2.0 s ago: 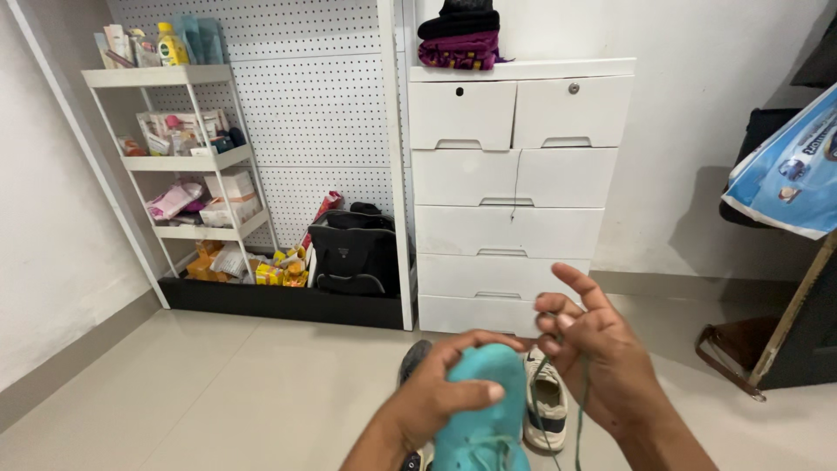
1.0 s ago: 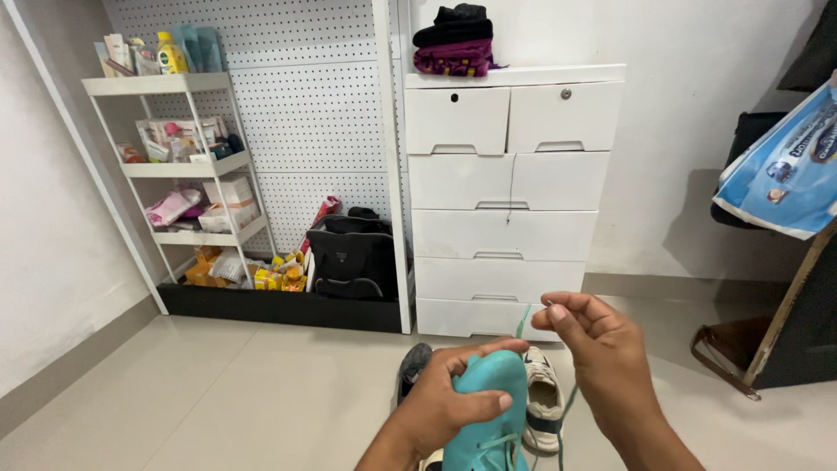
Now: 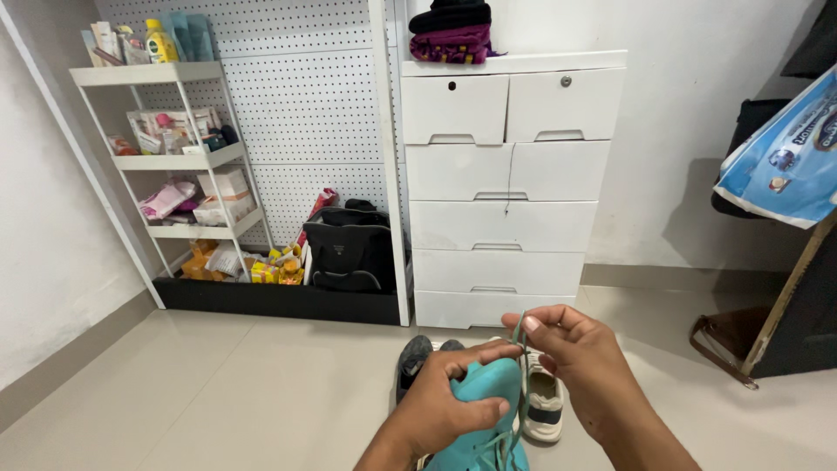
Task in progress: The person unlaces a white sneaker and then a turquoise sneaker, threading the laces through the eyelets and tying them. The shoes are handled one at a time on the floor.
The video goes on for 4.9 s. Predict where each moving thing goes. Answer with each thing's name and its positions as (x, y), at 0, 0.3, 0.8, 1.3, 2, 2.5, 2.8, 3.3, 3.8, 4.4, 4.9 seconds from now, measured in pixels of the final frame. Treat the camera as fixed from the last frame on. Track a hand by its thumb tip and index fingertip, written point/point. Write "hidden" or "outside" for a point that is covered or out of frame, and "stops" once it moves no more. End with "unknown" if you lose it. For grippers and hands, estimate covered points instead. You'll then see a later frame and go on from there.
turquoise sneaker: (485, 429) (486, 430) (488, 427) (329, 382) (314, 377) (407, 385) (460, 386) (464, 387) (336, 370) (321, 369) (444, 388)
turquoise shoelace: (522, 379) (522, 381) (522, 383) (526, 335) (513, 337) (551, 412) (499, 393) (510, 406) (510, 360) (497, 365) (475, 388)
left hand: (498, 412)/(520, 353) (502, 411)/(524, 356) (504, 406)/(522, 353) (293, 323)/(288, 295) (271, 314)/(263, 295) (378, 307)/(375, 284) (445, 299)/(443, 282) (459, 300)/(454, 284) (290, 301)/(286, 283) (257, 307)/(256, 291) (406, 301)/(408, 282)
right hand: (532, 319)/(527, 326) (529, 320)/(524, 324) (522, 316)/(510, 323) (734, 297)/(719, 292) (737, 315)/(719, 298) (571, 300)/(562, 297) (469, 352)/(470, 330) (480, 341)/(485, 340) (741, 329)/(729, 333) (723, 327)/(717, 333) (473, 350)/(477, 334)

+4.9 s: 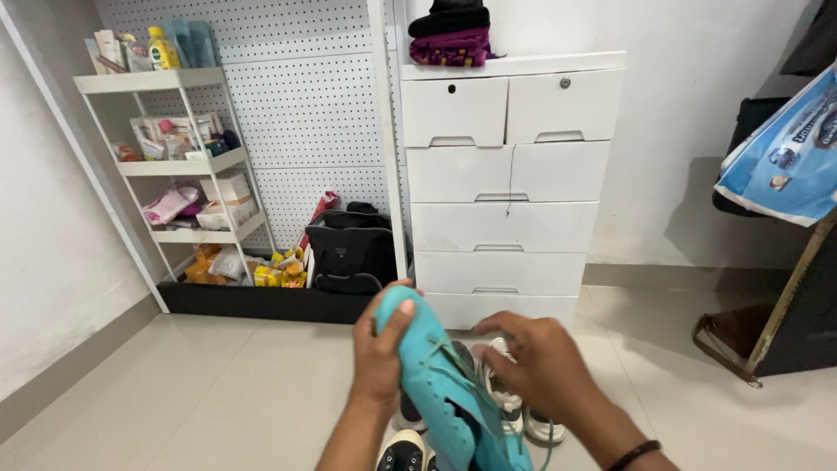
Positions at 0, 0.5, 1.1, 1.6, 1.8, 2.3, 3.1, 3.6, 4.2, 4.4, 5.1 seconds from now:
turquoise sneaker: (447, 390) (465, 395) (336, 351) (328, 363) (340, 367) (341, 367) (468, 390) (480, 393) (347, 359) (346, 364) (334, 374)
turquoise shoelace: (479, 390) (503, 407) (506, 341) (498, 339) (510, 366) (511, 354) (521, 419) (514, 387) (532, 354) (520, 382) (526, 349)
left hand: (409, 303)/(411, 284) (455, 309)/(452, 293) (286, 285)/(276, 269) (269, 303)/(260, 286) (288, 304)/(280, 285) (289, 299)/(284, 285) (452, 296)/(453, 279) (453, 305)/(452, 284) (287, 299)/(282, 281) (283, 301)/(278, 286) (280, 305)/(277, 290)
right hand: (476, 352)/(480, 336) (480, 350)/(489, 351) (740, 302)/(730, 311) (752, 319)/(751, 320) (754, 304)/(745, 306) (774, 294)/(758, 300) (480, 355)/(482, 351) (500, 318)/(504, 312) (769, 343)/(759, 336) (735, 329)/(732, 339) outside/(807, 345)

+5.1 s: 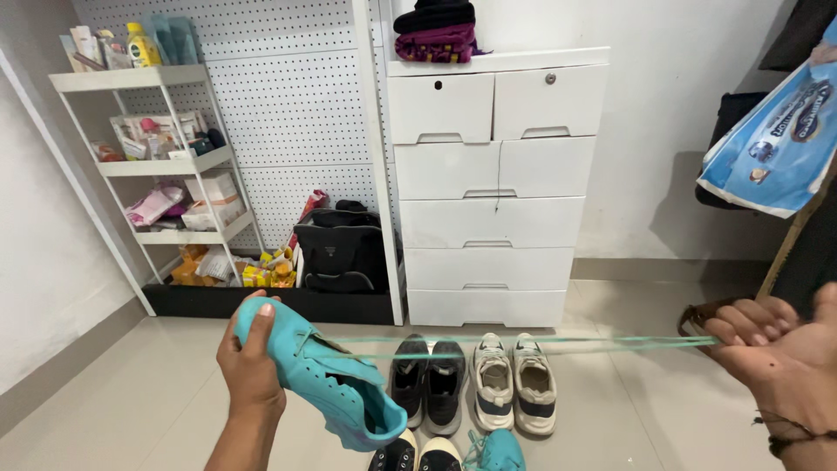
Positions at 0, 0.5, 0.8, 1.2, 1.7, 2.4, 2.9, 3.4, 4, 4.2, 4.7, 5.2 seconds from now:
turquoise sneaker: (324, 374) (325, 370) (397, 367) (447, 376) (507, 314) (485, 314) (501, 317) (499, 322) (408, 318) (404, 331) (409, 335) (411, 333)
turquoise shoelace: (517, 344) (514, 339) (521, 436) (473, 372) (512, 331) (491, 331) (504, 314) (502, 313) (497, 343) (493, 338) (506, 339) (501, 348)
left hand: (267, 306)/(265, 292) (265, 304)/(262, 289) (350, 280)/(354, 264) (405, 271)/(420, 264) (478, 365)/(458, 353) (467, 352)/(485, 354) (502, 360)/(500, 331) (437, 353)/(482, 324) (367, 330)/(405, 301) (353, 347)/(392, 317) (342, 358)/(397, 327) (343, 351)/(402, 323)
right hand: (817, 307)/(787, 332) (835, 298)/(794, 329) (612, 320)/(598, 323) (493, 435)/(471, 400) (529, 372)/(535, 353) (503, 389)/(523, 343) (525, 382)/(533, 355) (501, 395)/(519, 349) (561, 388)/(545, 412) (575, 360)/(556, 384) (587, 347)/(580, 377) (567, 366)/(565, 372)

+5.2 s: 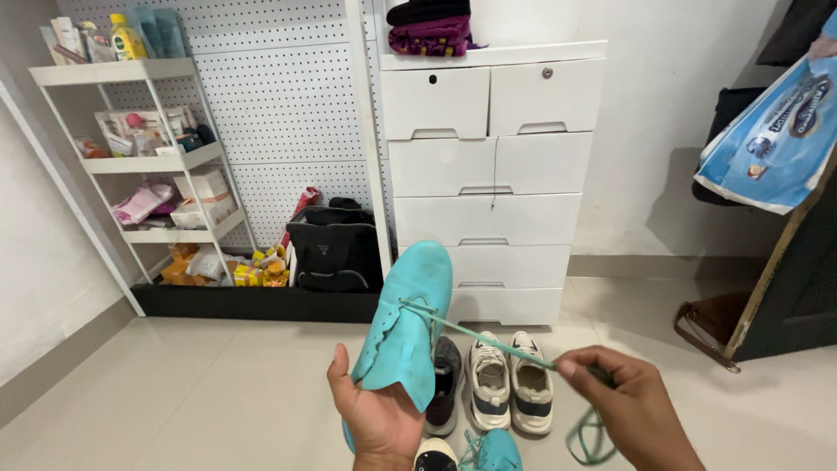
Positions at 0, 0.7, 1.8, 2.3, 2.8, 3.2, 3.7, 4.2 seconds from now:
turquoise sneaker: (405, 330) (419, 328) (464, 326) (452, 341) (502, 409) (491, 340) (477, 330) (398, 317)
turquoise shoelace: (497, 344) (522, 333) (490, 321) (494, 333) (359, 266) (506, 327) (504, 313) (545, 302)
left hand: (336, 348)/(396, 319) (338, 356)/(407, 323) (404, 345)/(450, 316) (424, 353)/(459, 325) (503, 380)/(540, 363) (436, 354)/(480, 326) (456, 368)/(473, 321) (333, 339)/(381, 308)
right hand: (563, 362)/(561, 368) (607, 325)/(609, 369) (504, 329)/(513, 341) (506, 337)/(516, 364) (359, 270)/(358, 284) (524, 299)/(550, 280) (525, 323)/(529, 351) (784, 317)/(790, 350)

